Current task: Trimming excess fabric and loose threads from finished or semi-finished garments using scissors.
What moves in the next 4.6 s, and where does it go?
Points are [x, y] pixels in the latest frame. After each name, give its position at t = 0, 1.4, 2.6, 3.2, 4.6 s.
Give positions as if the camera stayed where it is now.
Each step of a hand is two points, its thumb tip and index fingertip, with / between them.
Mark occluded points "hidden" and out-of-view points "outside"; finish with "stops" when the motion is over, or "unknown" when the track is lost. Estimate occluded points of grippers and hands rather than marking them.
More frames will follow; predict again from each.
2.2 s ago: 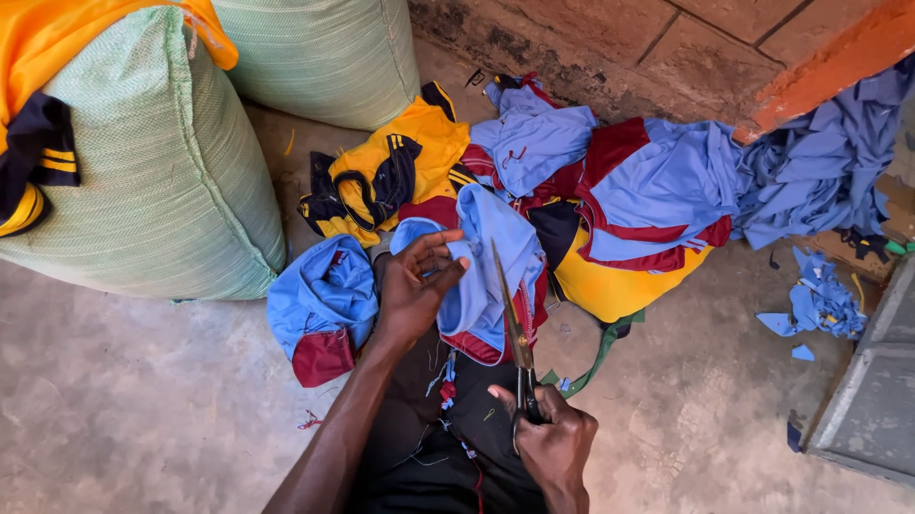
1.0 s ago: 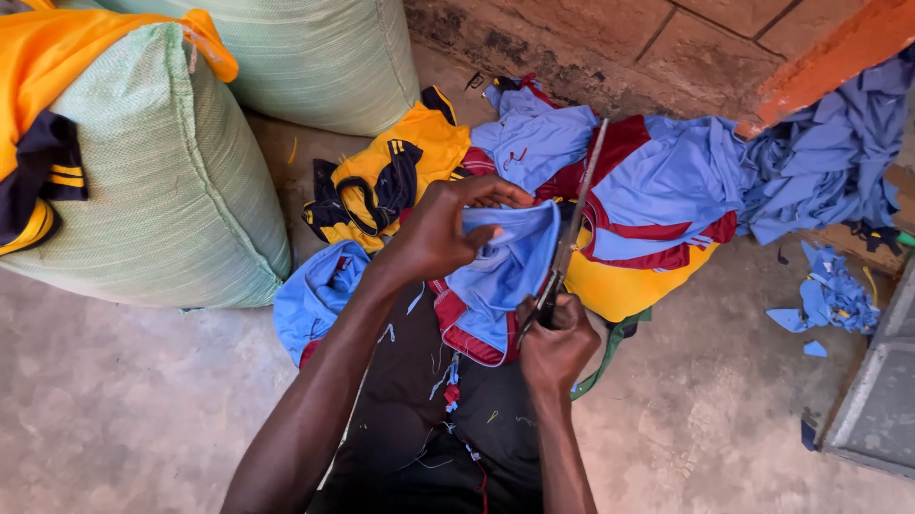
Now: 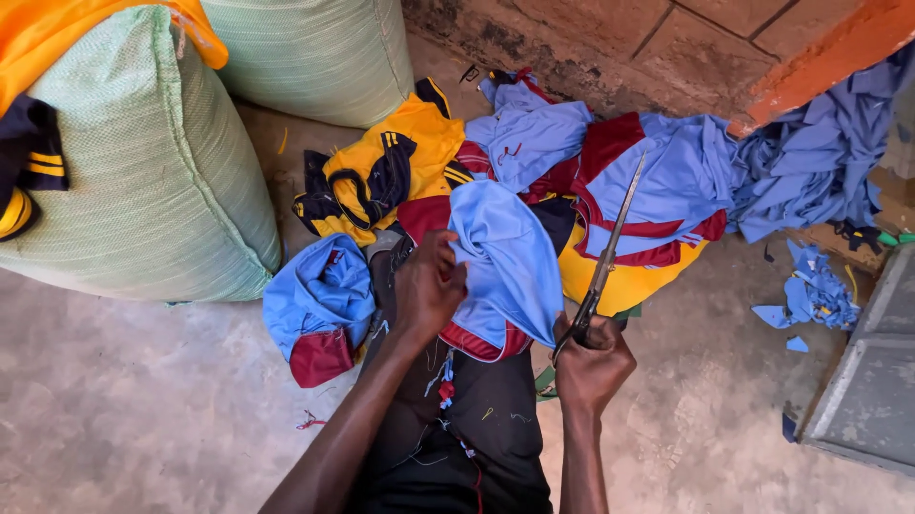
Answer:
large black-handled scissors: [603, 267] [516, 340] [506, 341] [521, 341] [519, 348]
left hand: [462, 267]/[450, 239] [421, 261]/[432, 262] [436, 283]/[417, 263] [435, 275]/[419, 260] [387, 267]/[397, 256]
right hand: [566, 316]/[573, 325] [557, 407]/[556, 384] [543, 408]/[542, 384] [527, 394]/[544, 397] [558, 413]/[553, 393]

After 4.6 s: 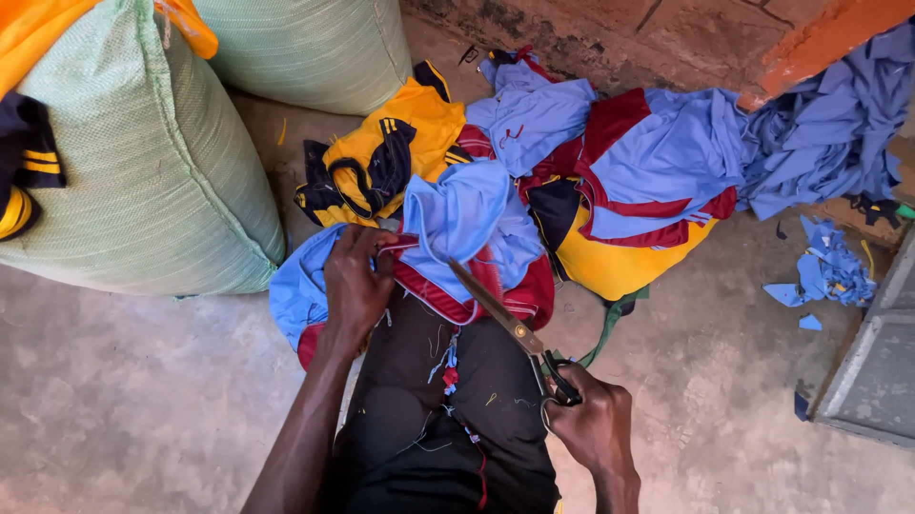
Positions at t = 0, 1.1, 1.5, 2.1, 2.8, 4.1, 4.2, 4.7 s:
large black-handled scissors: [520, 333] [498, 335] [496, 332] [488, 325] [494, 326] [478, 315] [482, 317] [491, 321]
left hand: [384, 255]/[394, 243] [417, 272]/[413, 267] [411, 261]/[411, 264] [354, 270]/[354, 272] [391, 257]/[394, 252] [409, 249]/[408, 247] [409, 240]/[406, 237] [409, 254]/[420, 242]
right hand: [560, 398]/[555, 378] [550, 398]/[545, 377] [547, 396]/[546, 375] [530, 379]/[530, 368] [536, 385]/[532, 367] [517, 378]/[524, 365] stops

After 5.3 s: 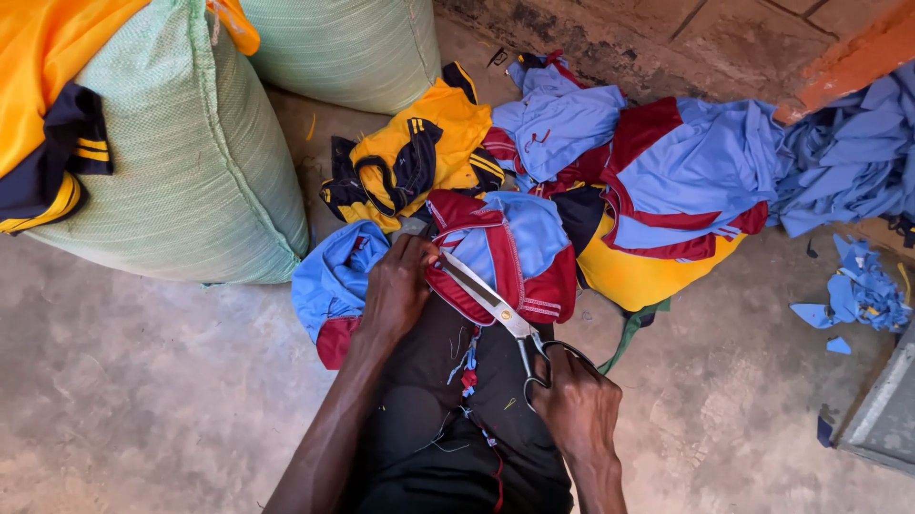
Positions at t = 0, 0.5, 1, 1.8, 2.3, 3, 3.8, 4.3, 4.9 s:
large black-handled scissors: [505, 314] [526, 306] [596, 238] [593, 306] [585, 326] [573, 326] [553, 318] [586, 319] [611, 326]
light blue and maroon shirt: [500, 257] [506, 259] [511, 252] [508, 256] [506, 255] [505, 255] [507, 257] [512, 254] [526, 258]
left hand: [426, 259]/[435, 254] [414, 259]/[413, 220] [444, 231]/[454, 230] [472, 247]/[468, 234] [493, 250]/[481, 248] [492, 255]/[486, 253] [490, 260]/[485, 261] [510, 250]/[506, 248] [539, 219]/[544, 211]
right hand: [548, 360]/[553, 370] [557, 357]/[559, 349] [572, 296]/[590, 292] [595, 363]/[610, 352] [616, 394]/[619, 369] [610, 394]/[614, 369] [591, 382]/[593, 361] [589, 381]/[602, 368] [597, 376]/[612, 373]

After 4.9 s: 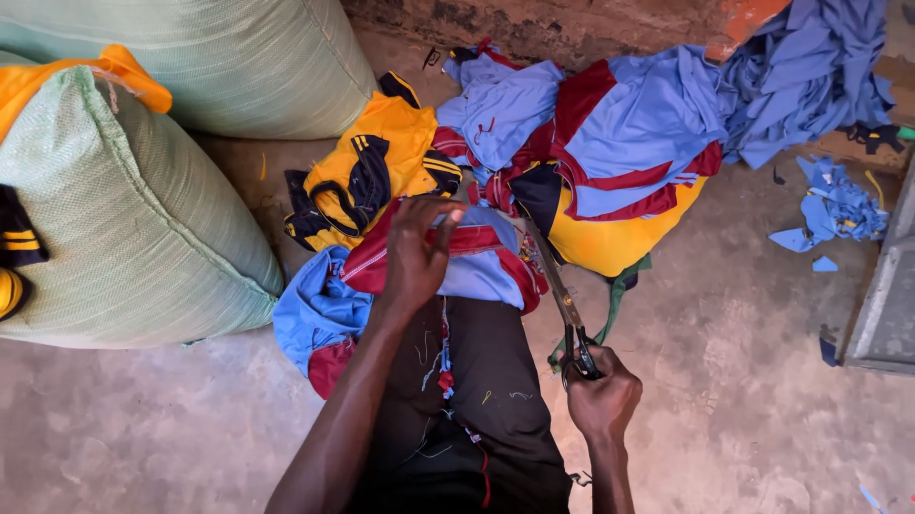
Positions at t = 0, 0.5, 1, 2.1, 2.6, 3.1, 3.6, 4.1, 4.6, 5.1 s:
large black-handled scissors: [568, 303] [546, 242] [655, 227] [484, 329] [502, 366] [481, 368] [478, 362] [475, 360] [471, 357] [489, 351]
light blue and maroon shirt: [457, 257] [456, 263] [473, 287] [427, 270] [434, 272] [431, 271] stops
left hand: [460, 217]/[465, 208] [534, 337]/[534, 309] [484, 342]/[477, 274] [394, 327]/[370, 309] [383, 325]/[385, 328] [377, 326]/[378, 328] [379, 330]/[380, 327] [376, 329]/[375, 324] [377, 324]/[377, 326] [337, 327]/[323, 316]
right hand: [564, 355]/[578, 349] [547, 291]/[545, 282] [610, 291]/[617, 306] [484, 393]/[527, 393] [527, 411]/[551, 395] [541, 424]/[535, 393] [537, 418]/[534, 392] [530, 412]/[532, 395] [523, 395]/[531, 400] [533, 401]/[535, 391]

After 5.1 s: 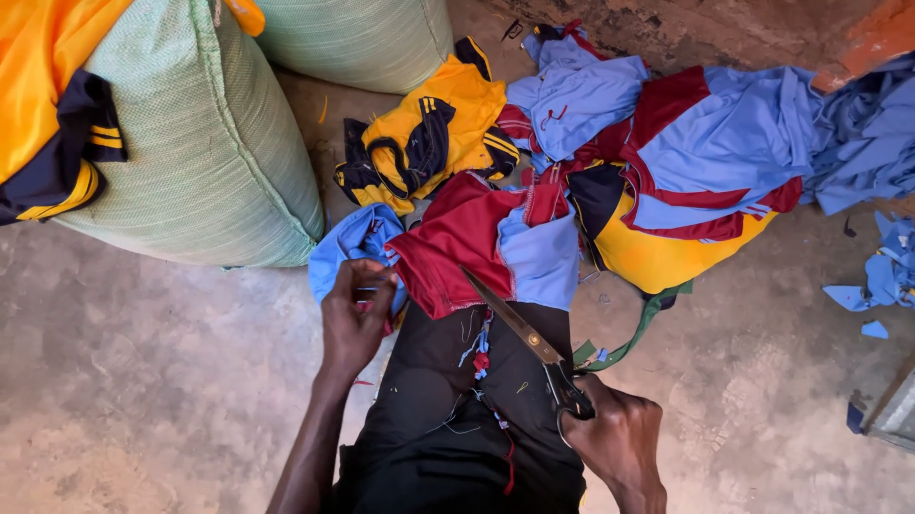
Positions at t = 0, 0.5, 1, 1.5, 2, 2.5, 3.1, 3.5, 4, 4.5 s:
large black-handled scissors: [535, 340] [517, 346] [503, 340] [496, 333] [501, 336] [498, 328] [494, 323] [501, 326] [505, 326] [517, 315]
light blue and maroon shirt: [490, 246] [495, 245] [495, 244] [493, 245] [495, 244] [494, 245] [493, 243] [494, 242] [496, 243] [508, 236]
left hand: [392, 282]/[380, 269] [442, 281]/[414, 226] [446, 284]/[412, 225] [450, 294]/[410, 217] [448, 283]/[408, 210] [440, 269]/[415, 212] [451, 285]/[412, 205] [437, 254]/[429, 217] [454, 268]/[437, 214] [467, 251]/[446, 182]
right hand: [570, 399]/[575, 390] [517, 399]/[559, 396] [503, 395]/[542, 394] [492, 390]/[534, 391] [492, 397]/[536, 391] [491, 388]/[533, 378] [483, 381]/[528, 373] [494, 381]/[533, 380] [497, 381]/[538, 382] [497, 375]/[548, 373]

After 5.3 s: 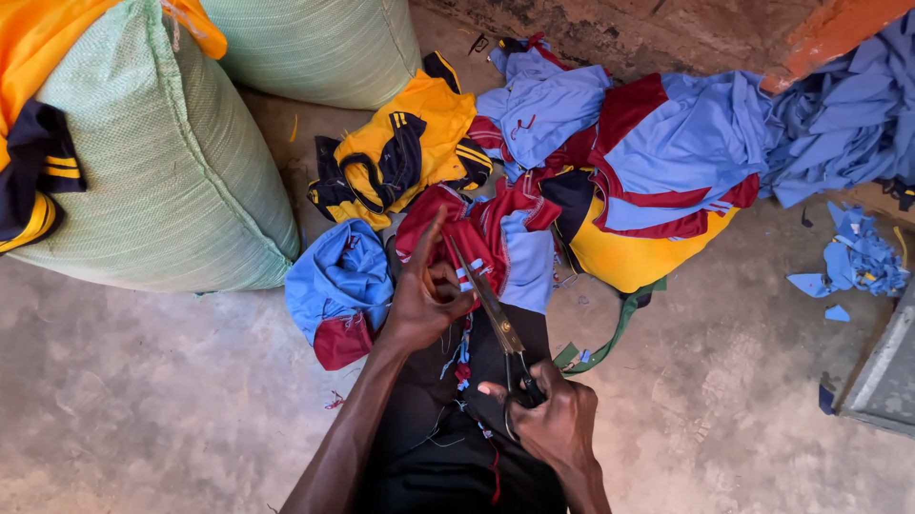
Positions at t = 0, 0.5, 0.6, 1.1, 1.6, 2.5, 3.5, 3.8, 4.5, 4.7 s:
large black-handled scissors: [506, 328] [515, 331] [518, 332] [534, 289] [503, 247] [531, 310] [546, 352] [546, 354] [536, 346] [550, 343]
light blue and maroon shirt: [483, 246] [483, 247] [484, 248] [485, 253] [473, 258] [472, 259] [479, 260] [479, 258] [468, 255] [468, 254]
left hand: [476, 293]/[443, 211] [476, 279]/[451, 217] [480, 283]/[448, 217] [496, 318]/[485, 244] [435, 276]/[443, 274] [422, 262]/[426, 256] [437, 274]/[446, 273] [438, 277]/[431, 265] [457, 292]/[454, 253] [454, 288]/[452, 259]
right hand: [485, 387]/[532, 386] [497, 390]/[543, 389] [503, 389]/[547, 394] [500, 348]/[537, 349] [489, 306]/[506, 309] [548, 379]/[556, 361] [587, 414]/[593, 400] [581, 412]/[591, 402] [564, 393]/[583, 394] [582, 401]/[591, 393]

